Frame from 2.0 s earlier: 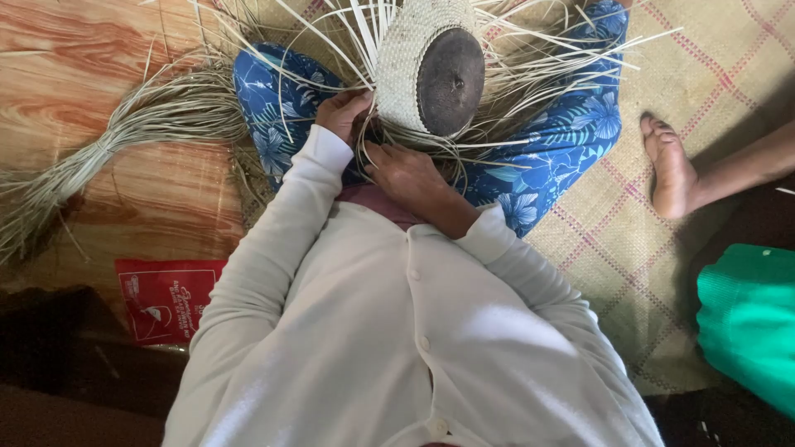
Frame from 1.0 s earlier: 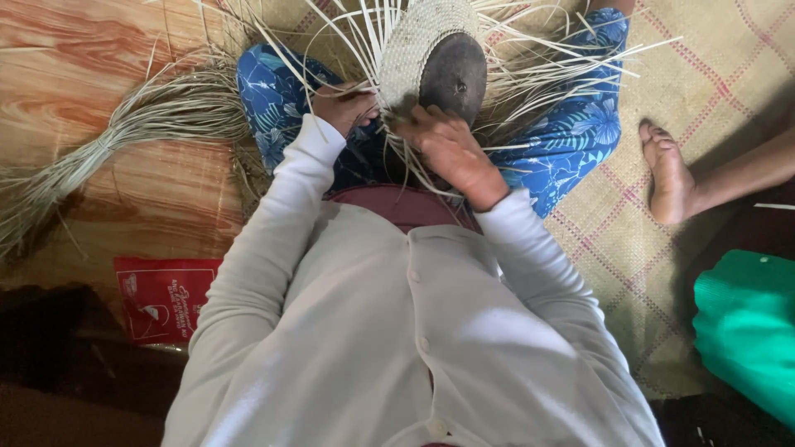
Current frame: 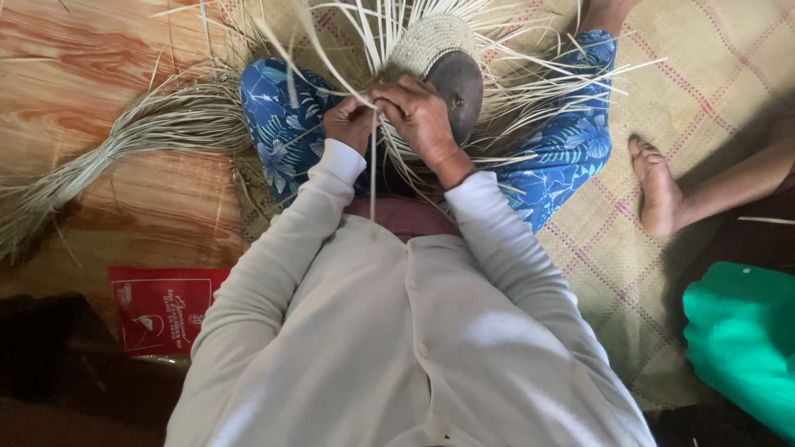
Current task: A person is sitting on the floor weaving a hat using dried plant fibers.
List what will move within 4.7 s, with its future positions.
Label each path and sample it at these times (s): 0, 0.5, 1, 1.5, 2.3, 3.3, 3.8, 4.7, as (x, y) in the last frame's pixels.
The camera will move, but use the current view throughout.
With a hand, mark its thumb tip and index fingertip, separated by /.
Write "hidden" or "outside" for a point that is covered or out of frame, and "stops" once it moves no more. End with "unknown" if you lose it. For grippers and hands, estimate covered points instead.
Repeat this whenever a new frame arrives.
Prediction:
left hand: (379, 108)/(377, 102) (376, 97)/(370, 99) (359, 107)/(370, 103) (358, 102)/(367, 120) (372, 117)/(375, 108) (369, 106)/(367, 101) stops
right hand: (381, 105)/(376, 92) (336, 165)/(326, 160) (406, 114)/(393, 91) (402, 115)/(384, 94) (382, 100)/(379, 88) (377, 99)/(368, 89) (384, 106)/(380, 102) (382, 94)/(375, 89)

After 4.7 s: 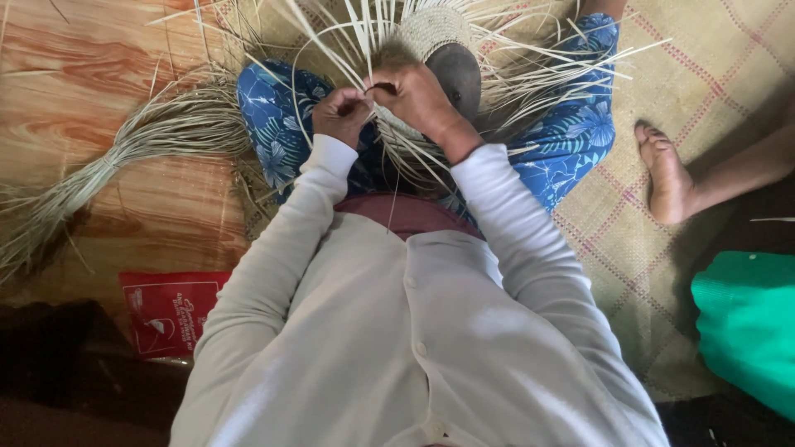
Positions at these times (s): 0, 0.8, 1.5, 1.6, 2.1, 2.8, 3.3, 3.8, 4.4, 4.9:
right hand: (375, 93)/(367, 88) (357, 37)/(349, 29) (386, 110)/(384, 106) (386, 125)/(383, 124) (401, 113)/(385, 106) (335, 163)/(318, 148) (401, 115)/(388, 97) (380, 95)/(377, 88) (381, 92)/(380, 91) (378, 89)/(378, 101)

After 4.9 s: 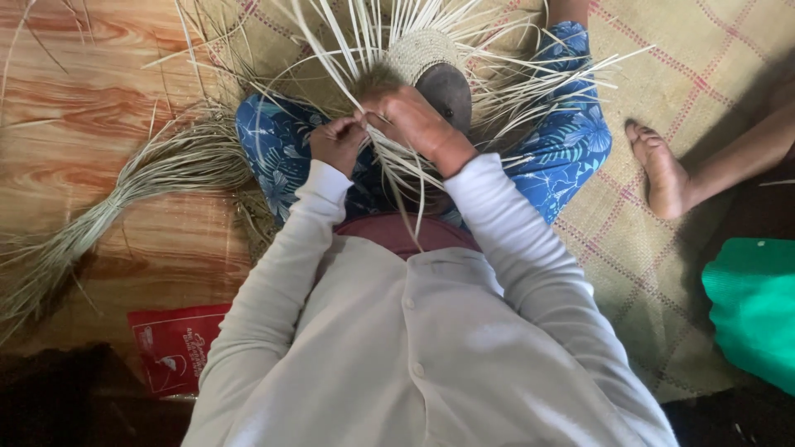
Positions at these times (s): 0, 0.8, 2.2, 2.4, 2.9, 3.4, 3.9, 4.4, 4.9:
partly woven straw hat on a wooden mold: (422, 87) (417, 87) (411, 89) (413, 94) (416, 97) (425, 105) stops
left hand: (365, 129)/(361, 126) (359, 125)/(362, 117) (365, 115)/(358, 116) (359, 110)/(356, 118) (371, 114)/(370, 127) (297, 196)/(296, 195) (239, 187)/(209, 170) (242, 168)/(238, 157) (256, 53)/(241, 43)
right hand: (360, 111)/(361, 122) (360, 113)/(366, 119) (380, 141)/(375, 122) (370, 161)/(355, 155) (415, 205)/(408, 205) (413, 201)/(406, 200) (409, 207)/(401, 203) (412, 209)/(402, 201) (424, 217)/(408, 205)

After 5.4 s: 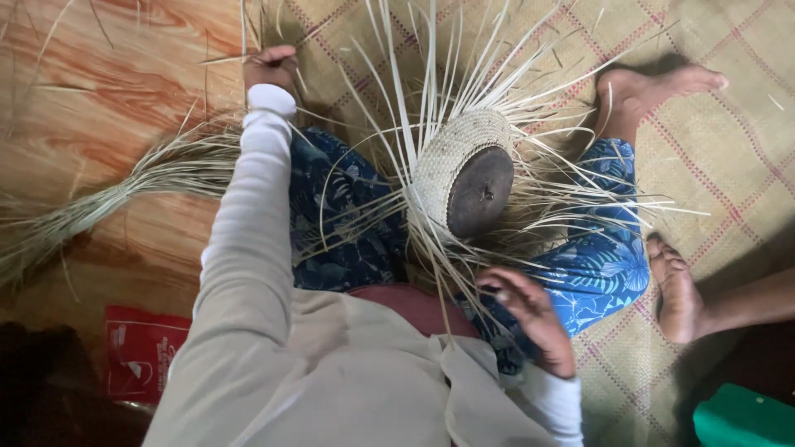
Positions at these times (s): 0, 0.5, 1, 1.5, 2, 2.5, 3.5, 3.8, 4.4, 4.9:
single dried fiber strip: (244, 32) (233, 45) (414, 277) (483, 287) (550, 285) (448, 233) (490, 229) (498, 229) (494, 238) (435, 187)
left hand: (290, 62)/(291, 55) (256, 130)/(256, 110) (397, 276)/(406, 286) (447, 310)/(453, 318) (397, 338)/(398, 346) (429, 248)/(435, 234) (371, 283)/(381, 283) (342, 254)/(346, 242) (468, 249)/(487, 245) (389, 207)/(393, 213)
right hand: (495, 297)/(485, 269) (539, 272)/(529, 256) (443, 310)/(416, 291) (528, 290)/(518, 278) outside (477, 252)/(467, 239) (657, 172)/(651, 167) (679, 213)/(668, 204) (523, 242)/(518, 258) (597, 141)/(593, 136)

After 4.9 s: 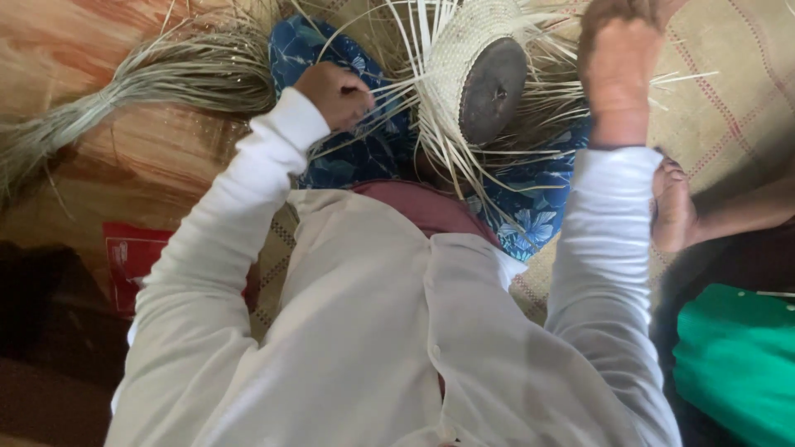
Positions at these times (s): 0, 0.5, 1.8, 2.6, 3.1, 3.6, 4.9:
single dried fiber strip: (416, 78) (393, 69) (362, 84) (421, 68) (499, 45) (468, 41) hidden
left hand: (365, 97)/(370, 106) (355, 88)/(363, 68) (286, 122)/(290, 116) (406, 78)/(404, 72) (409, 77)/(411, 75) (401, 73)/(403, 71) (388, 71)/(384, 71)
right hand: (593, 20)/(590, 13) (426, 58)/(420, 57) (433, 56)/(429, 59) (439, 69)/(434, 71) unknown

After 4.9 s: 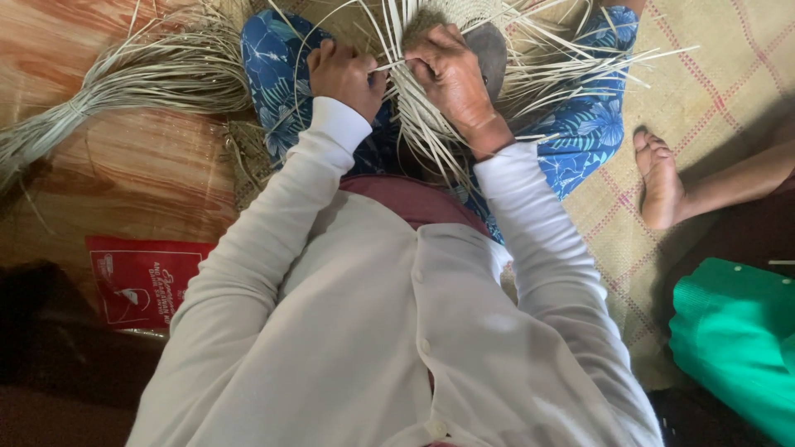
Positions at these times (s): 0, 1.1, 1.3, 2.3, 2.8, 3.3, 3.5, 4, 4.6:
left hand: (376, 68)/(372, 68) (383, 68)/(385, 70) (391, 66)/(388, 67) (382, 67)/(382, 67) (382, 66)/(383, 64) (387, 75)/(389, 66) (386, 69)/(387, 66) (383, 65)/(385, 57) (392, 59)/(390, 61)
right hand: (412, 65)/(407, 58) (396, 71)/(386, 60) (395, 59)/(392, 62) (397, 68)/(392, 68) (390, 55)/(386, 45) (400, 102)/(397, 89) (399, 107)/(397, 93) (394, 60)/(389, 41) (397, 57)/(392, 45)

